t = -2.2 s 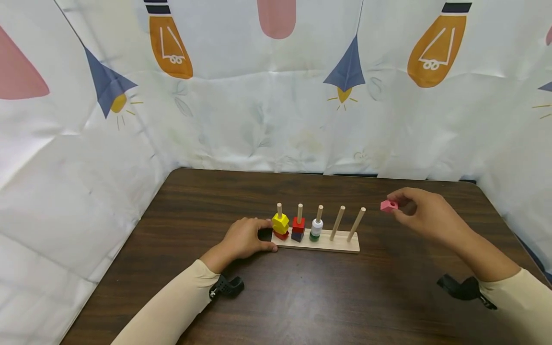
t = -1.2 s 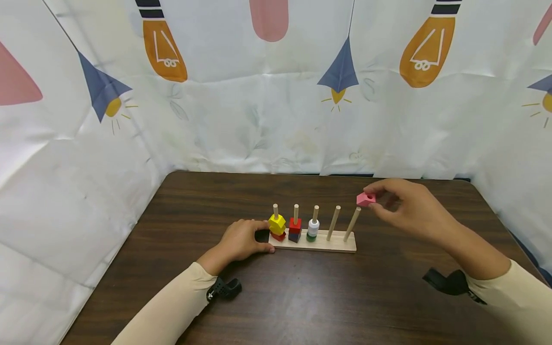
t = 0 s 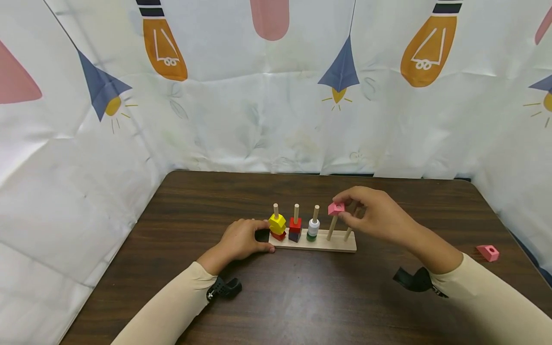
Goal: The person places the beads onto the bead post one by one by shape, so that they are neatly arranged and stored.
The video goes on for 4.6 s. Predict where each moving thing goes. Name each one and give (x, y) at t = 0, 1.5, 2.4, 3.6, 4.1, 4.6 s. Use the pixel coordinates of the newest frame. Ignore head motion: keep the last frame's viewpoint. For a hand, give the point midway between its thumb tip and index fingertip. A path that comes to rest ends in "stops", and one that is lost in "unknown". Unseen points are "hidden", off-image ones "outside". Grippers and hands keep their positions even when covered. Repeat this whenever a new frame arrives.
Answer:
pink trapezoid bead: (336, 209) (329, 234) stops
right hand: (331, 211) (326, 239) (360, 236) (474, 238) (483, 246) (487, 250)

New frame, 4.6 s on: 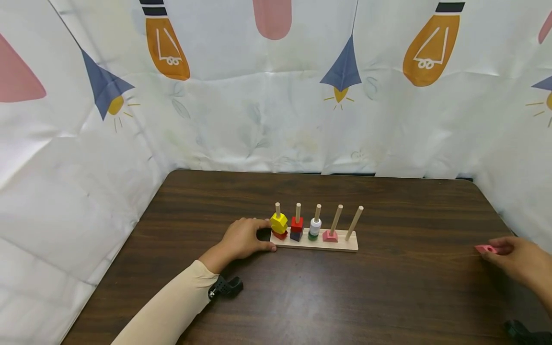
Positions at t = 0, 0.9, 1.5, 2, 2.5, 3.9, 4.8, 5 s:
pink trapezoid bead: (486, 250) (432, 234) (423, 222) (420, 213) (407, 210) (370, 201) (350, 202) (345, 202)
right hand: (489, 250) (429, 234) (420, 226) (416, 217) (405, 214) (366, 206) (344, 207) (340, 206)

